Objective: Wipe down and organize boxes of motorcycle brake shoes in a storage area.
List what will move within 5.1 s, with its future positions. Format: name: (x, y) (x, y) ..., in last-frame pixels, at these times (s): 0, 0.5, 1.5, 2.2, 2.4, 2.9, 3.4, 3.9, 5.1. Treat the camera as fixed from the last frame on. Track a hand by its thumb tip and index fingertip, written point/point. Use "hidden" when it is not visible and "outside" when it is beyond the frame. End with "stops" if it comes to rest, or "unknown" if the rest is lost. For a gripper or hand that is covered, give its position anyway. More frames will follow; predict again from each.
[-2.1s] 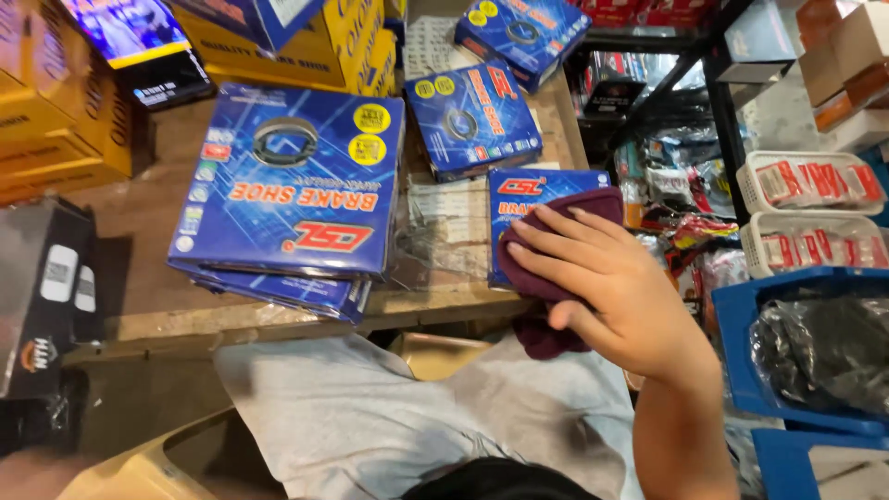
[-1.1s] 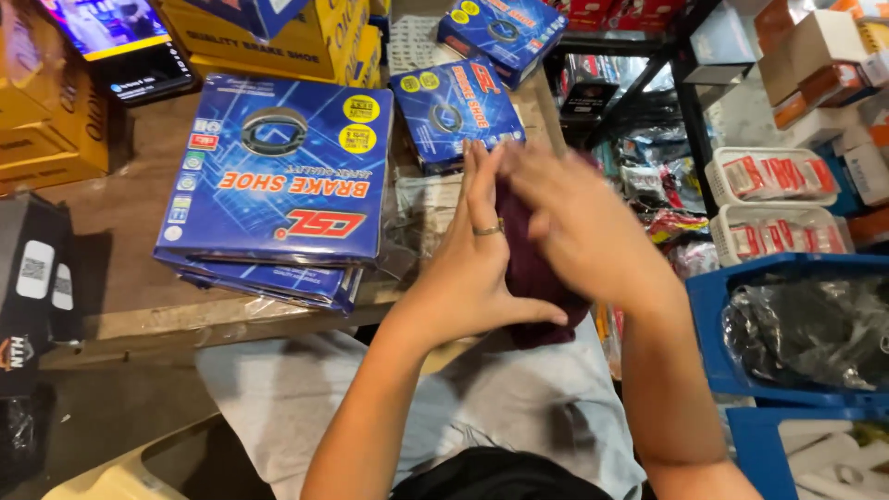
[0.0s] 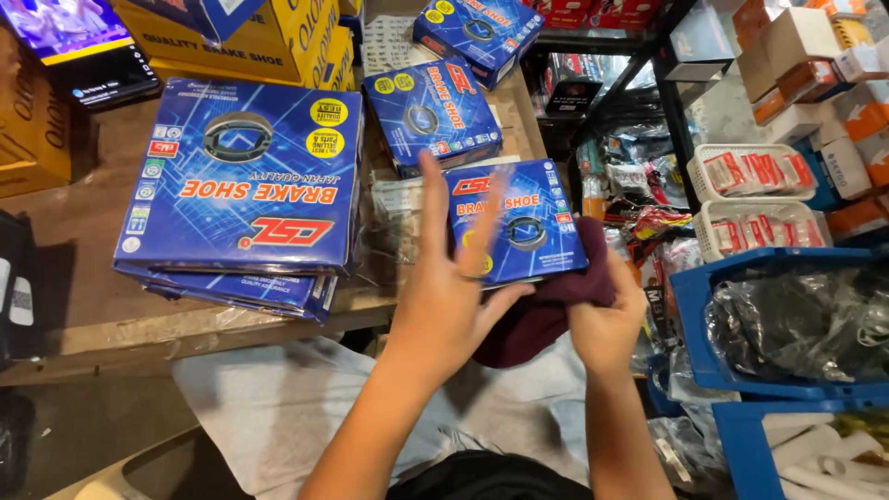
maroon cloth: (549, 299) (521, 261) (614, 230) (541, 79) (512, 109) (513, 137) (509, 138) (513, 133) (587, 118)
small blue brake shoe box: (514, 222) (492, 229) (478, 108) (420, 87) (421, 85) (439, 97) (441, 88) (437, 86) (524, 52)
small blue brake shoe box: (433, 114) (433, 114) (433, 114) (433, 114) (433, 114) (433, 114) (433, 114) (433, 114) (492, 135)
left hand: (525, 291)/(505, 184) (521, 294)/(435, 181) (475, 171)/(482, 110) (487, 175)/(433, 102) (480, 167)/(403, 107) (464, 176)/(384, 116) (446, 176)/(376, 125) (442, 179)/(378, 124) (538, 251)/(470, 176)
right hand: (563, 295)/(587, 230) (505, 253)/(479, 198) (631, 215)/(634, 183) (499, 86)/(545, 35) (474, 107)/(470, 51) (457, 155)/(498, 92) (451, 144)/(509, 82) (489, 146)/(490, 73) (556, 106)/(578, 59)

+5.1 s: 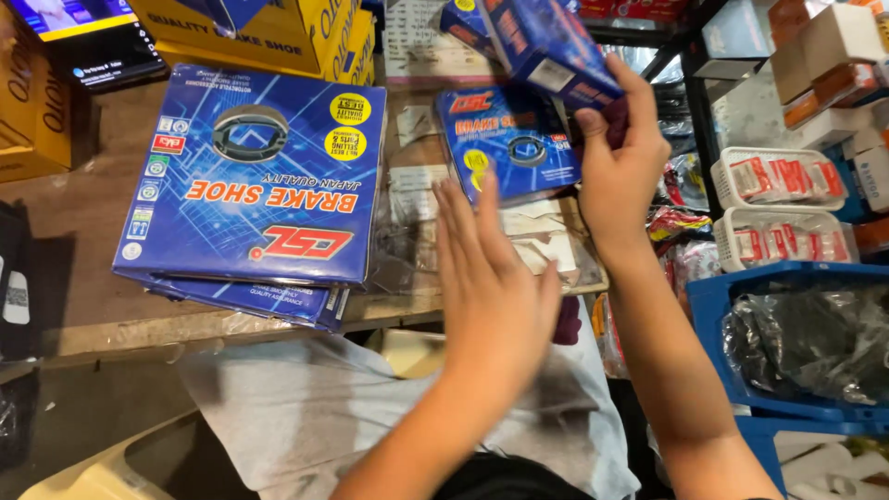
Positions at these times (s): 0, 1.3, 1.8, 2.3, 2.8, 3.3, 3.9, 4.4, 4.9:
maroon cloth: (614, 125) (602, 177) (632, 200) (630, 180) (695, 159) (686, 233) (596, 313) (602, 246) (611, 229)
small blue brake shoe box: (549, 49) (520, 108) (550, 116) (567, 89) (653, 71) (594, 178) (571, 209) (530, 157) (540, 153)
small blue brake shoe box: (511, 142) (491, 190) (482, 192) (469, 164) (582, 202) (563, 268) (566, 286) (530, 221) (527, 227)
left hand: (552, 265)/(484, 185) (500, 231)/(406, 129) (498, 235)/(406, 131) (516, 238)/(446, 140) (506, 253)/(520, 188) (539, 291)/(506, 169) (555, 291)/(491, 155) (512, 235)/(451, 141) (500, 251)/(456, 143)
right hand: (580, 110)/(609, 60) (561, 171)/(585, 109) (613, 162)/(637, 96) (617, 142)/(655, 95) (704, 141)/(717, 97) (647, 229)/(681, 189) (658, 258)/(656, 199) (594, 199)/(592, 133) (566, 223)/(583, 160)

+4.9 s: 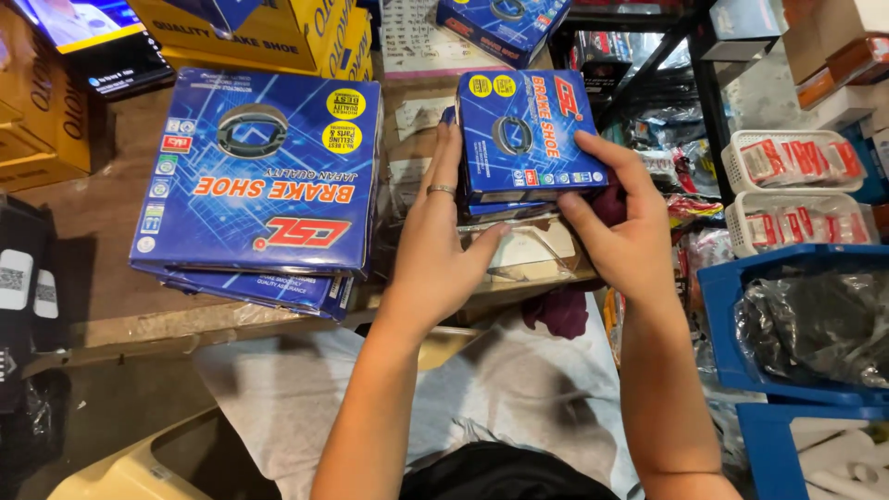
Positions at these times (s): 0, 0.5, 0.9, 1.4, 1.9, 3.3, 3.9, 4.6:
maroon cloth: (608, 208) (550, 135) (575, 104) (568, 306) (636, 255) (603, 278) (569, 252) (526, 151)
small blue brake shoe box: (531, 133) (471, 83) (449, 38) stops
small blue brake shoe box: (521, 206) (480, 146) (441, 115) stops
small blue brake shoe box: (503, 19) (503, 19) (503, 19) (524, 11) (602, 168) (562, 230) (555, 241) (508, 182)
left hand: (500, 235)/(453, 130) (446, 174)/(397, 101) (468, 190)/(457, 107) (547, 206)/(567, 163) (577, 254)/(557, 115) (559, 312)/(569, 150) (536, 314)/(531, 169) (521, 237)/(490, 138)
right hand: (565, 206)/(579, 141) (515, 160)/(516, 91) (561, 123)/(539, 47) (565, 19)/(564, 29) (660, 180)/(652, 156) (609, 335)/(591, 292) (625, 277)/(575, 246) (547, 190)/(519, 139)

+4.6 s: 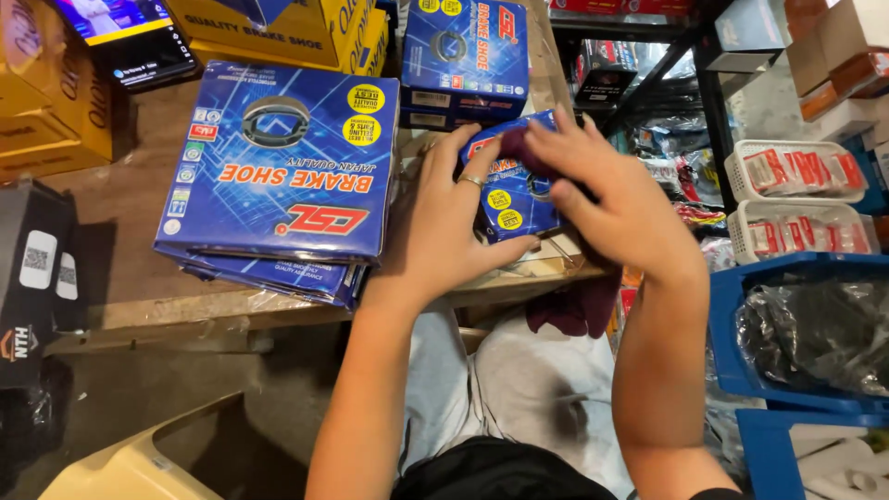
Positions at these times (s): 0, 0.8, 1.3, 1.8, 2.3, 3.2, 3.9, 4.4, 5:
maroon cloth: (535, 153) (525, 129) (576, 250) (586, 284) (566, 220) (604, 219) (598, 217) (607, 217) (597, 226)
left hand: (528, 239)/(498, 139) (535, 253)/(507, 144) (536, 248)/(503, 139) (532, 249)/(505, 141) (530, 258)/(463, 109) (511, 241)/(465, 106) (508, 238)/(463, 114) (488, 217)/(472, 119) (480, 233)/(474, 127)
right hand: (555, 192)/(527, 141) (539, 160)/(530, 119) (578, 277)/(582, 207) (527, 157)/(532, 100) (544, 268)/(569, 183) (484, 251)/(489, 166) (465, 233)/(478, 168) (439, 244)/(475, 182) (438, 257)/(476, 174)

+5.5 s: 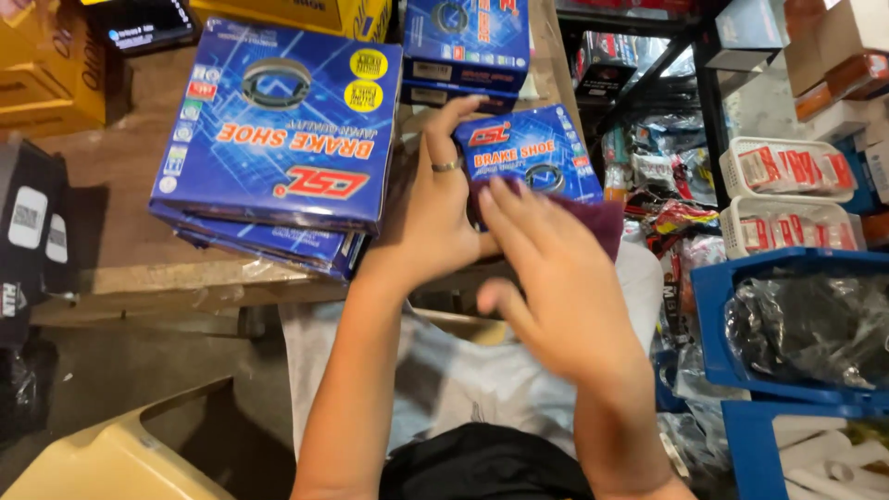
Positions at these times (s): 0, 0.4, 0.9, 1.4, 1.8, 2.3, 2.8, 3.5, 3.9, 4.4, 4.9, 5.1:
maroon cloth: (590, 222) (613, 224) (592, 226) (588, 265) (618, 241) (607, 235) (557, 240) (563, 246) (562, 246) stops
left hand: (508, 224)/(473, 102) (530, 222)/(470, 92) (504, 220)/(470, 93) (503, 224)/(472, 94) (483, 221)/(479, 97) (480, 217)/(482, 97) (500, 218)/(481, 98) (502, 223)/(486, 99) stops
right hand: (474, 290)/(485, 196) (480, 224)/(486, 139) (477, 316)/(497, 211) (472, 207)/(471, 134) (457, 222)/(479, 138) (477, 230)/(479, 171) (491, 233)/(489, 210) (498, 236)/(495, 214) stops

